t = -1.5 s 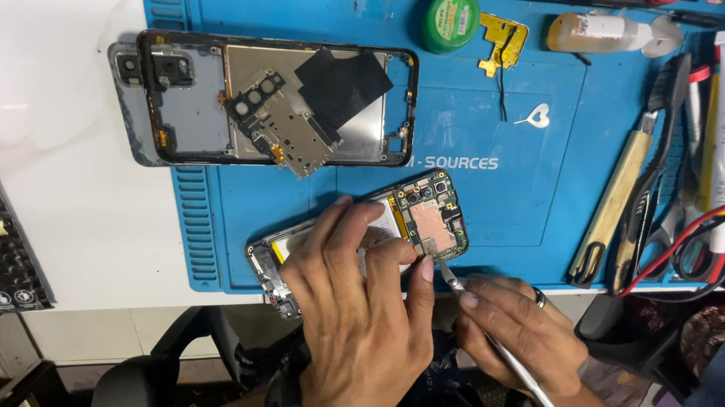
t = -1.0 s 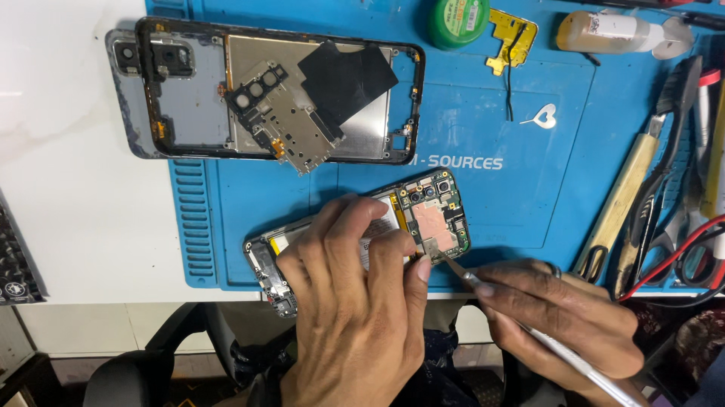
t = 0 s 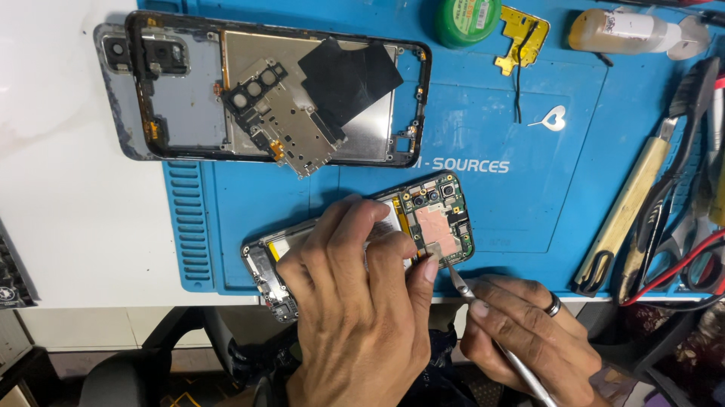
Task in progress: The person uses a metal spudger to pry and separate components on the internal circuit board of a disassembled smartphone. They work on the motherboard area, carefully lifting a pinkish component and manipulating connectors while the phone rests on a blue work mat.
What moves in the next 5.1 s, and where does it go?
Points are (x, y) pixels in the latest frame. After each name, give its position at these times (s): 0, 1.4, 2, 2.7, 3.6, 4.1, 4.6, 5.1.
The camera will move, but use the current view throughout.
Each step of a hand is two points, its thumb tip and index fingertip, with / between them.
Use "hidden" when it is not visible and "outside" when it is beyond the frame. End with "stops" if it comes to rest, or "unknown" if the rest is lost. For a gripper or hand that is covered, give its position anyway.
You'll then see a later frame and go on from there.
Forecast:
silver metal spudger blade tool: (506, 350) (500, 347) (504, 344) (516, 342) (528, 337) (529, 342) (531, 339) (533, 329)
left hand: (429, 259)/(407, 249) (432, 257)/(405, 249) (429, 256)/(408, 250) (430, 257)/(407, 252) (432, 263)/(406, 250) (430, 262)/(409, 250) (431, 264)/(409, 250) (429, 274)/(407, 245)
right hand: (463, 320)/(476, 301) (457, 321)/(469, 300) (461, 320)/(474, 300) (471, 313)/(481, 303) (475, 308)/(485, 294) (472, 308)/(487, 296) (480, 311)/(485, 291) (480, 309)/(476, 285)

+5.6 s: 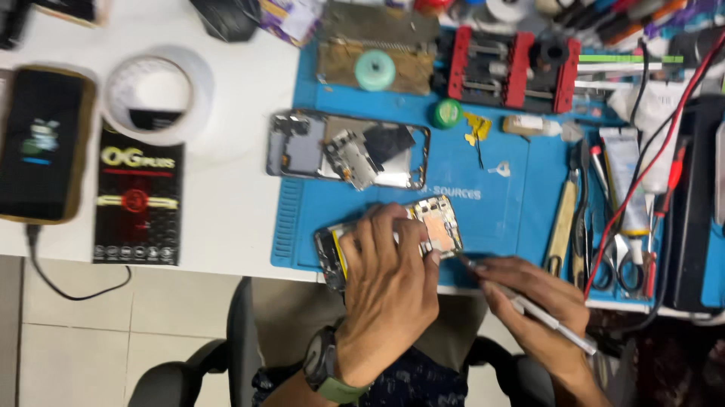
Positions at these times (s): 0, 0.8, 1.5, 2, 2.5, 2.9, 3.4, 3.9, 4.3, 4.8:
silver metal spudger blade tool: (527, 305) (511, 298) (515, 296) (515, 294) (517, 291) stops
right hand: (483, 289)/(479, 276) (470, 283)/(467, 267) (472, 283)/(468, 271) (472, 281)/(469, 269) stops

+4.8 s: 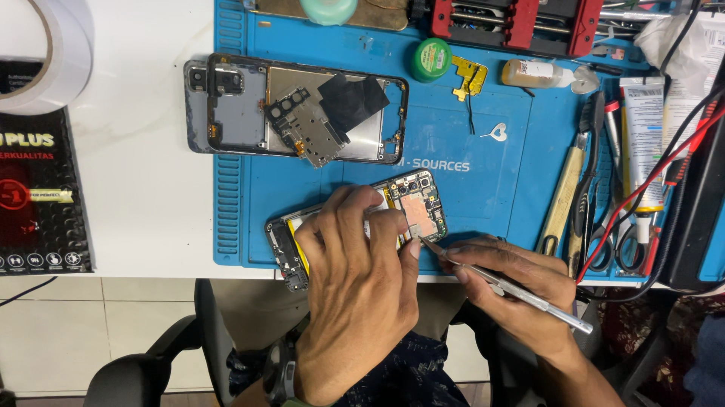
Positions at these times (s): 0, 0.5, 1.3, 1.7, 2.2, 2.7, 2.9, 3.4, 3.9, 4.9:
silver metal spudger blade tool: (506, 285) (508, 286) (518, 284) (519, 273) (516, 292) (518, 302) (510, 298) (502, 307) stops
left hand: (411, 245)/(396, 229) (410, 246)/(397, 228) (414, 253)/(403, 227) (413, 252)/(403, 238) (406, 256)/(404, 248) (377, 244)/(393, 240) (380, 244)/(389, 240) (415, 251)/(400, 234) (416, 247)/(397, 239) (420, 246)/(398, 238)
right hand: (455, 273)/(453, 254) (458, 271)/(455, 255) (462, 269)/(451, 257) (463, 268)/(453, 253) (459, 283)/(447, 271) (468, 280)/(466, 260) (462, 270)/(458, 257) (453, 286)/(456, 270) (457, 279)/(458, 266) (453, 279)/(456, 263)

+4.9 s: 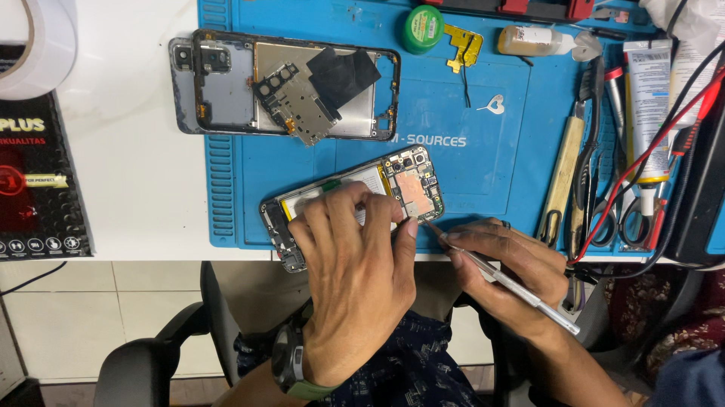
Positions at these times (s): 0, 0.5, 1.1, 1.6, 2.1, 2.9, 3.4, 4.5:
silver metal spudger blade tool: (502, 278) (502, 278) (502, 277) (505, 274) (503, 274) (501, 273) (501, 275) (510, 266)

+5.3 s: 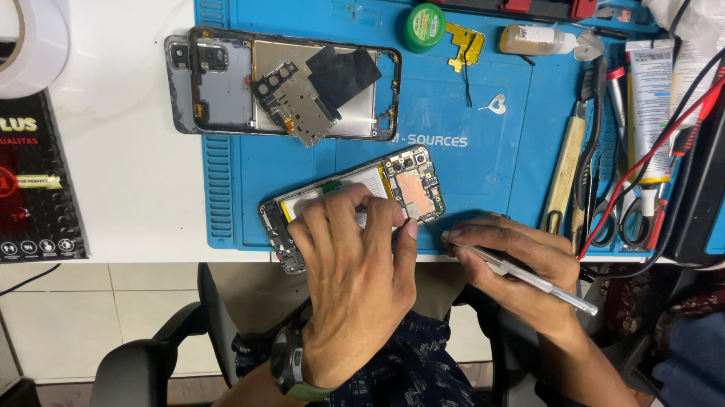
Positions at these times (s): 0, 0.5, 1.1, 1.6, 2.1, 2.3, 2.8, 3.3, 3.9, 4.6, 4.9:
silver metal spudger blade tool: (512, 268) (513, 269) (532, 276) (534, 277) (508, 294) (490, 295) (488, 292) stops
left hand: (410, 224)/(394, 220) (404, 227)/(401, 226) (406, 215)/(399, 250) (435, 220)/(413, 248) (407, 217)/(395, 223) (412, 218)/(404, 221) (412, 212)/(405, 227) (413, 212)/(408, 226) (410, 215)/(405, 224) (403, 223)/(405, 215) (404, 211)/(398, 220)
right hand: (458, 253)/(452, 239) (459, 254)/(459, 238) (481, 252)/(479, 237) (480, 250)/(480, 237) (465, 267)/(471, 251) (446, 265)/(453, 250) (443, 262)/(448, 247) stops

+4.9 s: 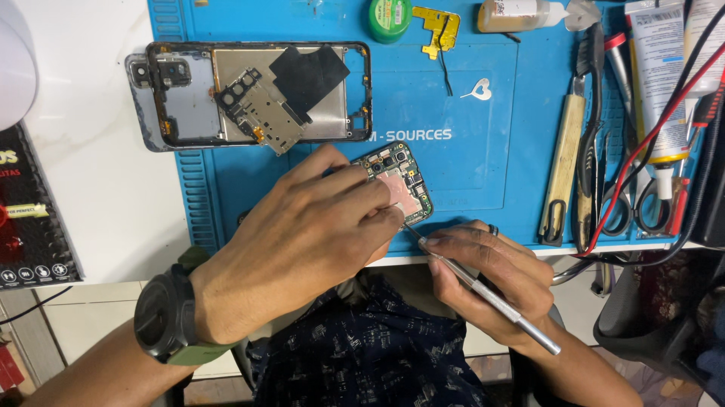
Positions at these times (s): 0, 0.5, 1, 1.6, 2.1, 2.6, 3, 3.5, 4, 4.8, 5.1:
silver metal spudger blade tool: (481, 288) (481, 288) (481, 289) (482, 290) (504, 283) (491, 297) (483, 304) (474, 311) (474, 308) (473, 303) (480, 300)
left hand: (387, 212)/(380, 223) (388, 211)/(382, 226) (396, 217)/(384, 225) (397, 223)/(395, 213) (398, 229)/(393, 229) (395, 224)/(389, 232) (398, 227)/(389, 233) (398, 219)/(367, 237) (397, 230)/(378, 241) (399, 228)/(390, 224) (395, 230)/(387, 228)
right hand: (432, 265)/(434, 245) (432, 263)/(434, 247) (430, 264)/(435, 245) (432, 267)/(434, 249) (448, 270)/(433, 247) (433, 269)/(428, 249) (428, 266)/(424, 251) (422, 267)/(422, 256) (426, 273)/(424, 255) (421, 270)/(423, 251) (428, 269)/(430, 253)

